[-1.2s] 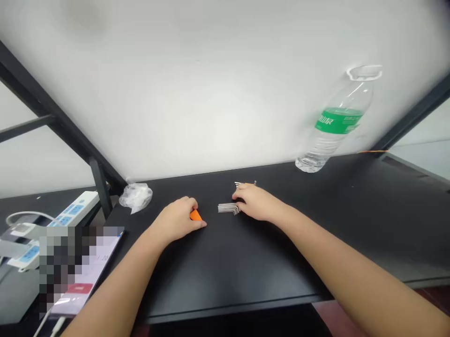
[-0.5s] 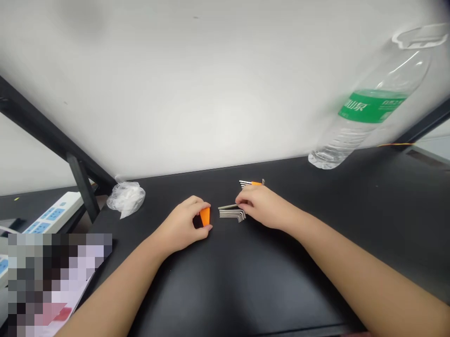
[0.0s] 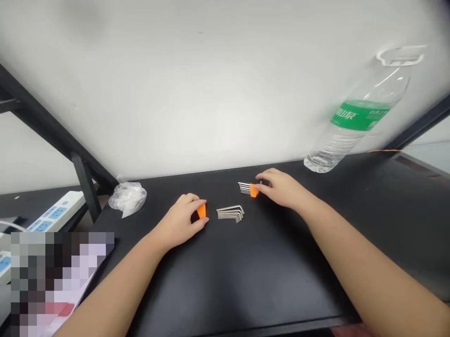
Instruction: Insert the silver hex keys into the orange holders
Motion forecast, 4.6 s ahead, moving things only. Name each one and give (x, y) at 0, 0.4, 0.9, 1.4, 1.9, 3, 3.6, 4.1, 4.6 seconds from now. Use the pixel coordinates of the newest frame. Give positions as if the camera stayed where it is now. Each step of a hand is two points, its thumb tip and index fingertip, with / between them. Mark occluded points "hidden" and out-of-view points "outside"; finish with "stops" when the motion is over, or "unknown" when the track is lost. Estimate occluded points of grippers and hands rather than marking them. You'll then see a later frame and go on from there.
orange hex key holder: (254, 190) (242, 187) (225, 189) (224, 189) (219, 186) (218, 184) stops
bunch of silver hex keys: (246, 187) (235, 184) (220, 189) (221, 189) (228, 185) (236, 183) (235, 182) (235, 177) (234, 176)
left hand: (206, 217)/(209, 203) (227, 210)/(227, 194) (233, 199)/(221, 190) (231, 194)/(220, 188) (228, 191)/(217, 188) (227, 190)/(216, 186) stops
right hand: (259, 183)/(256, 179) (244, 190)/(243, 189) (230, 189)/(225, 187) (229, 188)/(228, 188) (237, 182)/(236, 185) (244, 177)/(240, 177) (246, 174)/(242, 172) (245, 176)/(242, 175) (250, 186)/(248, 188)

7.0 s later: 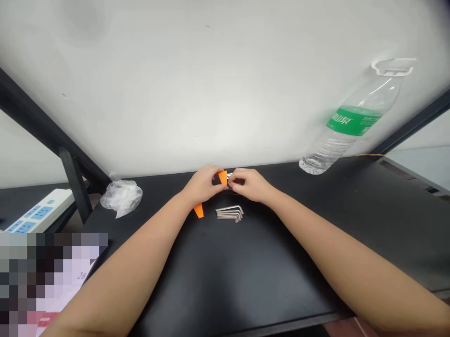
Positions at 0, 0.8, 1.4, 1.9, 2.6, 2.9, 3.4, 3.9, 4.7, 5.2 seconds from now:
orange hex key holder: (223, 177) (212, 178) (212, 177) hidden hidden hidden hidden hidden (212, 175) hidden
left hand: (227, 186)/(225, 176) (217, 185)/(214, 175) (216, 183)/(214, 174) (221, 187)/(227, 185) (223, 188)/(220, 194) (221, 188)/(219, 190) (224, 184)/(222, 188) (225, 185)/(224, 187) (209, 171)/(209, 173) (219, 188)/(220, 186)
right hand: (233, 184)/(233, 189) (240, 183)/(238, 185) (242, 195)/(239, 196) (251, 190)/(246, 192) (238, 180)/(234, 179) (238, 177)/(233, 178) (238, 183)/(229, 174) (236, 178)/(227, 177) (238, 179)/(235, 181) (240, 179)/(235, 175)

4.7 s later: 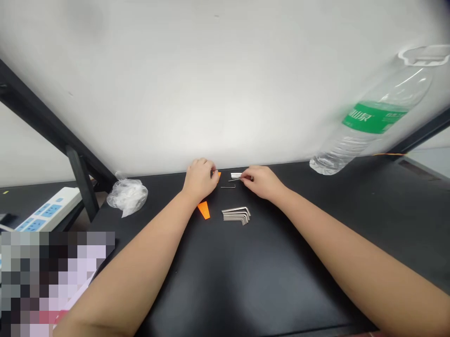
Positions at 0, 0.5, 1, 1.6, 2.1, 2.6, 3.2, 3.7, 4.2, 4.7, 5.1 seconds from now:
left hand: (216, 171)/(215, 173) (225, 189)/(227, 186) (226, 186)/(225, 189) (225, 188)/(225, 192) (226, 189)/(224, 192) (225, 189)/(223, 192) (225, 189)/(223, 192) (226, 189)/(223, 193) (230, 188)/(226, 190) (231, 184)/(229, 187) (233, 183)/(229, 188)

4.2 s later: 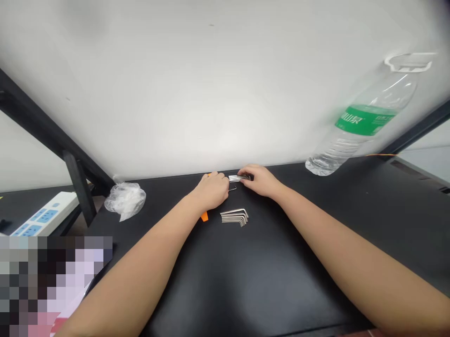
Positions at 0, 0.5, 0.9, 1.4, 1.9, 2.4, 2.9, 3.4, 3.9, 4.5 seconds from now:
orange hex key holder: hidden (211, 175) (211, 176) (212, 178) (214, 178) (218, 179) stops
left hand: (228, 190)/(224, 192) (229, 186)/(227, 189) (231, 185)/(227, 190) (216, 183)/(211, 169) (221, 185)/(215, 179) (225, 188)/(220, 179) stops
right hand: (243, 180)/(238, 177) (240, 185)/(234, 189) (244, 184)/(239, 182) (241, 185)/(235, 176) (246, 181)/(245, 180) (243, 182)/(242, 181) (242, 183)/(241, 185) (242, 182)/(241, 184) (241, 184)/(240, 187) (246, 178)/(241, 176)

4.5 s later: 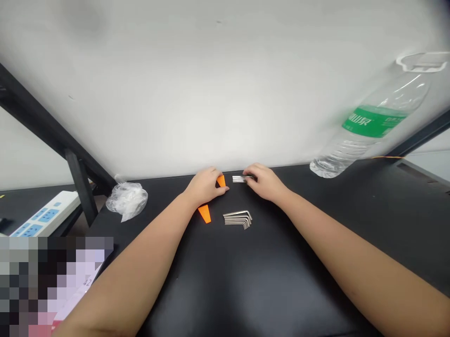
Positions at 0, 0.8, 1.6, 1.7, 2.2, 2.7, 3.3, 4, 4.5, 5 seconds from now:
orange hex key holder: (221, 181) (223, 180) (224, 178) (224, 176) (230, 183) (229, 179) (222, 176) (223, 173) (222, 176) (224, 177)
silver hex key: (239, 176) (248, 168) (238, 172) (238, 170) (236, 174) (232, 169) (225, 167) (225, 165) (225, 167) hidden
silver hex key: hidden hidden hidden hidden hidden hidden hidden (256, 170) (253, 171) (236, 173)
left hand: (228, 189)/(223, 181) (229, 188)/(227, 181) (231, 185)/(230, 174) (230, 185)/(230, 172) (237, 191)/(239, 179) (234, 187)/(233, 169) (227, 183)/(226, 167) stops
right hand: (249, 179)/(244, 177) (258, 174)/(254, 171) (250, 174)/(241, 174) (249, 176)/(239, 175) (242, 178)/(234, 175) (245, 177)/(241, 178) (255, 179)/(255, 178) (263, 177)/(261, 175) (262, 173)/(256, 171) (247, 175)/(239, 176)

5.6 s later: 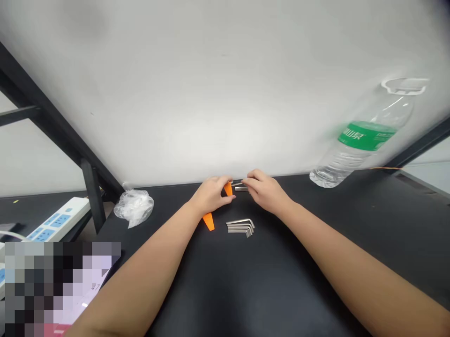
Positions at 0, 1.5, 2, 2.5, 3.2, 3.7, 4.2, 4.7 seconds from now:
orange hex key holder: (229, 189) (226, 184) (228, 185) (232, 188) (238, 188) (231, 184) (236, 188) (224, 182)
silver hex key: hidden (254, 186) (239, 181) (241, 184) (243, 185) hidden hidden hidden
left hand: (234, 198)/(234, 182) (231, 191)/(231, 174) (232, 193)/(233, 176) (236, 196)/(238, 179) (242, 197)/(242, 180) (239, 193)/(238, 182) (241, 198)/(239, 190) (228, 189)/(227, 177)
right hand: (250, 185)/(241, 185) (262, 192)/(261, 191) (248, 185)/(242, 185) (247, 188)/(237, 187) (247, 187)/(239, 183) (240, 191)/(232, 173) (243, 187)/(235, 176) (253, 187)/(251, 189)

